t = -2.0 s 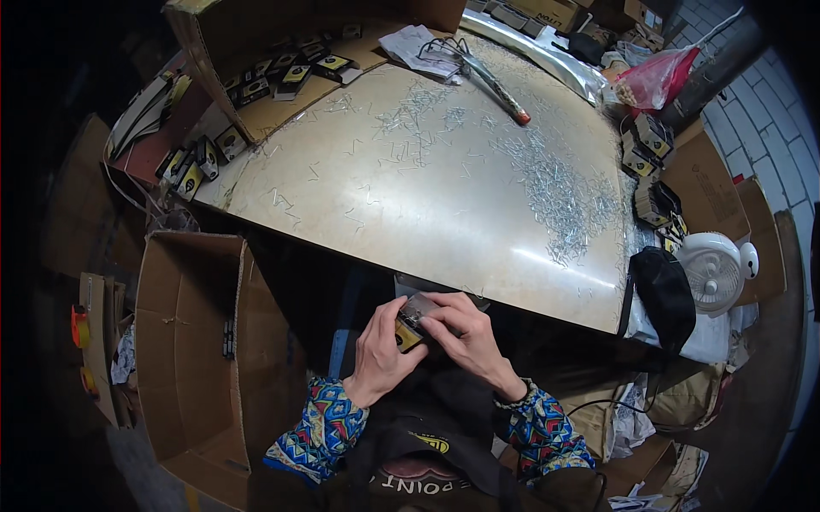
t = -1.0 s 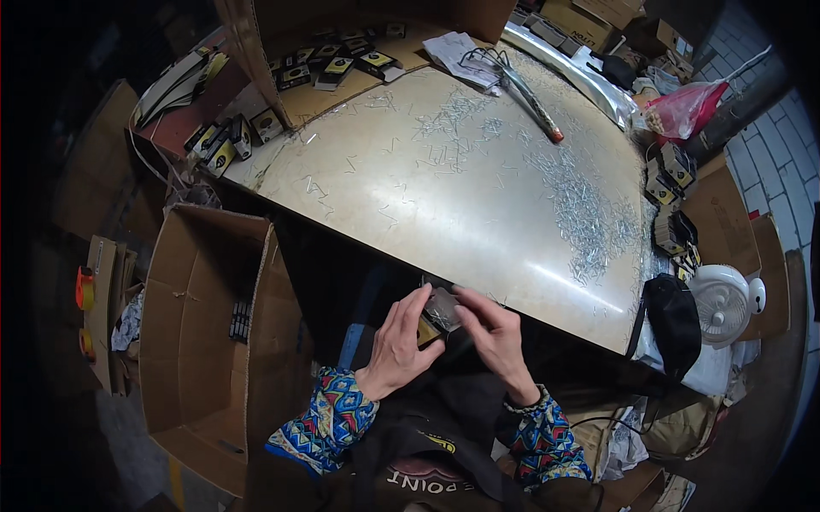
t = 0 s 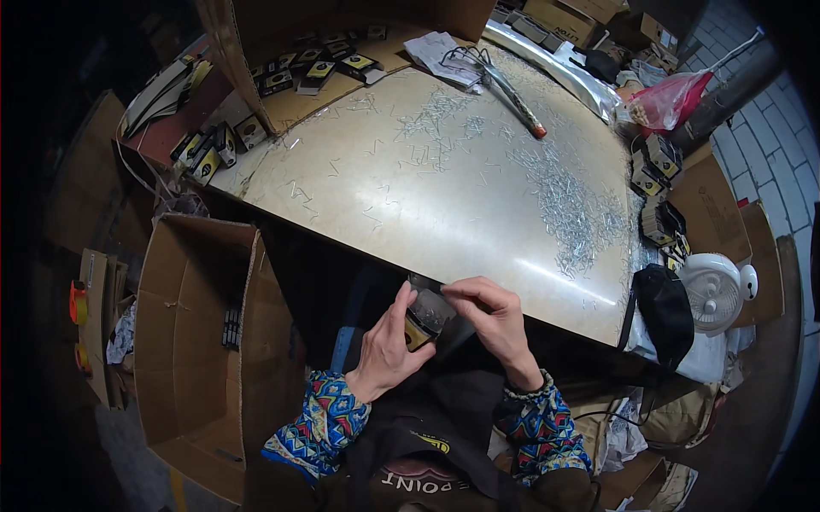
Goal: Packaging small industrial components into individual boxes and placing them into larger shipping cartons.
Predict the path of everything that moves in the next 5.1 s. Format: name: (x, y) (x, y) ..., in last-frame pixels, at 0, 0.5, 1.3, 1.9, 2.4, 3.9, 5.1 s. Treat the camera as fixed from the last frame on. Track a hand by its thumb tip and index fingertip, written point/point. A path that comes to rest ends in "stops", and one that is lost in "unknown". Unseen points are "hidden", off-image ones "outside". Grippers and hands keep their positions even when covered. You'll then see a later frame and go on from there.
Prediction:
small black and yellow box: (423, 324) (423, 322) (421, 325) (410, 313) (278, 166) (260, 165) hidden
small black and yellow box: (360, 65) (360, 65) (360, 65) (360, 65) (360, 65) (360, 65) (369, 82)
left hand: (429, 345)/(404, 283) (433, 331)/(415, 288) (436, 335)/(418, 291) (419, 324)/(404, 300) (304, 177)/(273, 152) (223, 180)/(197, 169) (347, 97)/(359, 69)
right hand: (452, 303)/(445, 290) (440, 313)/(443, 305) (433, 324)/(434, 307) (418, 325)/(419, 312) (531, 265)/(535, 250) (272, 186)/(280, 132) (461, 172)/(457, 150)

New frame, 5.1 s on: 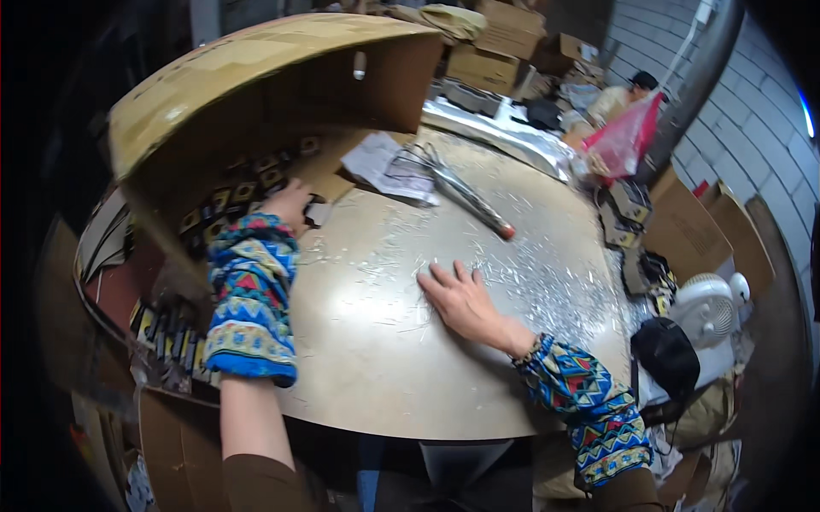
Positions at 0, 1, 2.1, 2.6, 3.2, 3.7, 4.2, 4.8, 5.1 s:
small black and yellow box: (311, 207) (380, 464) (433, 479) (422, 499) (454, 466) (453, 470) (456, 475) (449, 467) (446, 463)
bunch of small silver nails: (433, 284) (489, 365) hidden hidden hidden hidden hidden hidden hidden
left hand: (292, 232)/(298, 194) (354, 444)/(369, 436) (457, 493)/(425, 471) (438, 499)/(411, 481) (467, 483)/(427, 450) (463, 471)/(438, 449) (467, 472)/(442, 448) (462, 473)/(431, 442) (458, 474)/(430, 442)
right hand: (435, 298)/(425, 274) (502, 345)/(500, 320) (456, 488)/(441, 479) (463, 487)/(453, 477) (479, 451)/(473, 445) (467, 456)/(466, 446) (456, 471)/(457, 450) (468, 456)/(473, 452) (477, 450)/(477, 453)

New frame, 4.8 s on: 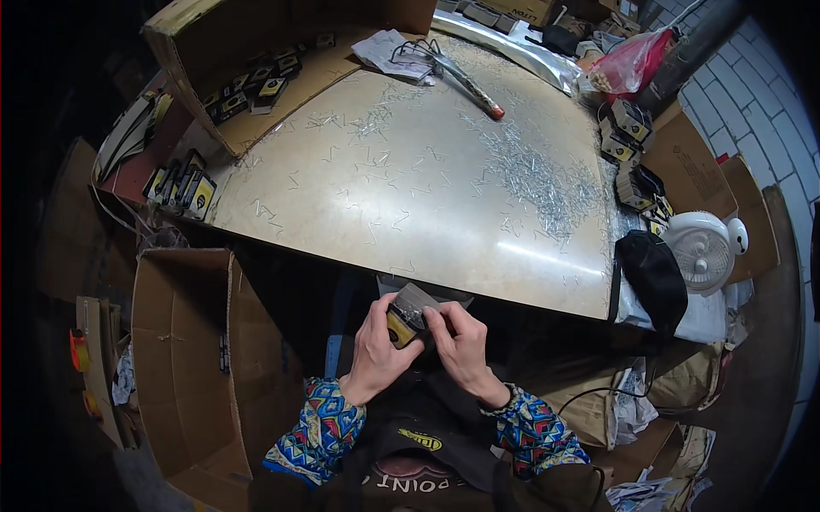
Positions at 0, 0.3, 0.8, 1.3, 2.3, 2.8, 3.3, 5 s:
small black and yellow box: (405, 323) (404, 320) (423, 310) (405, 311) (412, 319) (417, 320) (417, 321) (408, 311)
left hand: (420, 339)/(393, 293) (417, 340)/(392, 293) (424, 341)/(398, 287) (427, 328)/(394, 284) (424, 333)/(402, 285) (430, 334)/(407, 281) (428, 336)/(405, 283) (425, 317)/(401, 288)
right hand: (425, 312)/(433, 312) (435, 306)/(437, 314) (456, 293)/(454, 289) (436, 309)/(434, 301) (431, 299)/(433, 288) (428, 302)/(433, 296) (424, 312)/(427, 301) (421, 318)/(419, 302)

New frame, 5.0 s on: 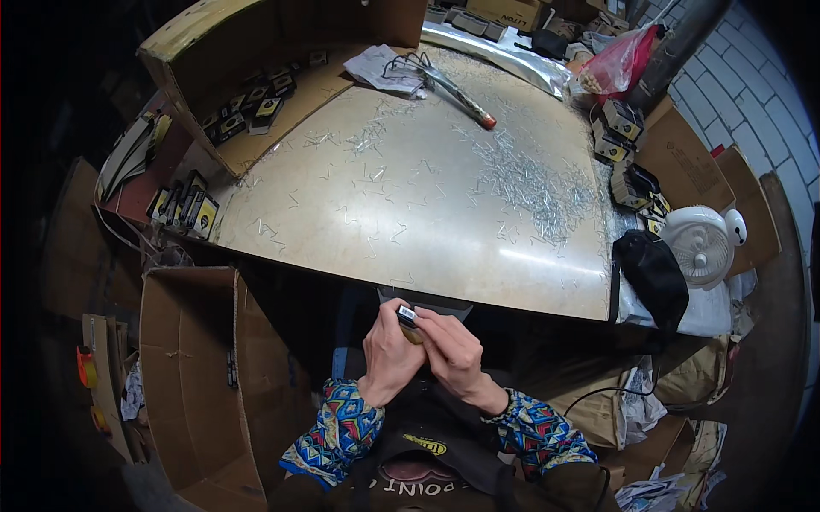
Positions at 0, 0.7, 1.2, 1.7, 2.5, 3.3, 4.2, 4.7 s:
small black and yellow box: (409, 323) (462, 245) (327, 232) (277, 222) (211, 209) stops
small black and yellow box: (265, 114) (265, 114) (265, 114) (258, 115) (347, 157) (388, 383) (403, 377) (390, 384)
bunch of small silver nails: hidden hidden hidden (480, 200) (461, 217) (429, 228) hidden hidden
left hand: (426, 328)/(401, 300) (418, 299)/(410, 275) (315, 249)/(307, 226) (268, 129)/(260, 126) (347, 171)/(338, 151) (387, 364)/(386, 356) (424, 385)/(398, 361) (403, 396)/(385, 363)
right hand: (422, 329)/(419, 314) (475, 255)/(480, 226) (464, 247)/(466, 220) (497, 222)/(494, 205) (483, 238)/(488, 214) (417, 270)/(424, 238) (416, 375)/(404, 361) (419, 381)/(406, 366)

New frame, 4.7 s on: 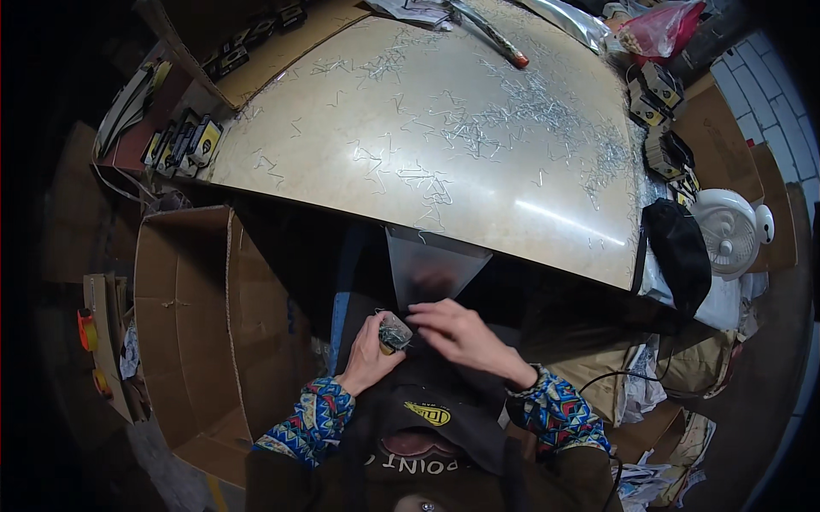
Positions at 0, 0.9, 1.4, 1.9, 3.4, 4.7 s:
small black and yellow box: (393, 335) (399, 289) (409, 281) (440, 265) (431, 110) (359, 319)
left hand: (406, 348)/(390, 311) (419, 290)/(395, 256) (425, 299)/(408, 240) (437, 293)/(414, 226) (391, 125)/(417, 86) (353, 295)/(358, 287)
right hand: (426, 334)/(413, 317) (422, 307)/(421, 284) (437, 275)/(441, 254) (467, 251)/(464, 238) (533, 178)/(536, 170) (457, 184)/(460, 149)

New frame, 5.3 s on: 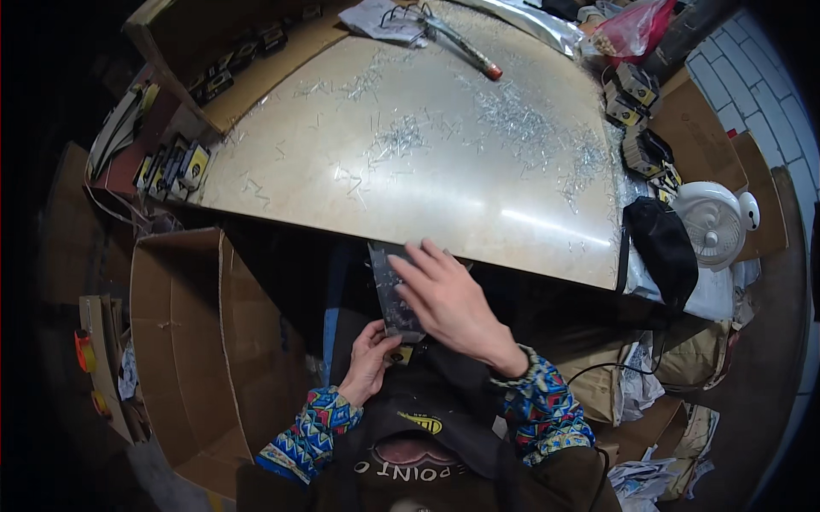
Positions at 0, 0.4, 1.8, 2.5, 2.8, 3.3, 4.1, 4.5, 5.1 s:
small black and yellow box: (398, 352) (399, 345) (387, 299) (396, 302) (398, 304) (500, 199) hidden hidden (220, 157)
small black and yellow box: (217, 84) (217, 84) (217, 84) (217, 84) (217, 84) (217, 84) (198, 96) (308, 89) (353, 120)
bunch of small silver nails: hidden hidden hidden hidden hidden hidden (494, 128) (505, 140) (465, 160)
left hand: (397, 338)/(393, 322) (414, 353)/(390, 321) (412, 317)/(375, 269) (414, 312)/(385, 275) (411, 314)/(387, 281) (429, 253)/(402, 213) (218, 91)/(215, 91) (303, 101)/(309, 91) (369, 124)/(350, 108)
right hand: (408, 284)/(401, 252) (411, 323)/(399, 307) (417, 304)/(416, 288) (407, 309)/(403, 290) (407, 303)/(405, 287) (515, 212)/(515, 190) (470, 169)/(472, 146) (501, 177)/(503, 155) (468, 202)/(471, 175)

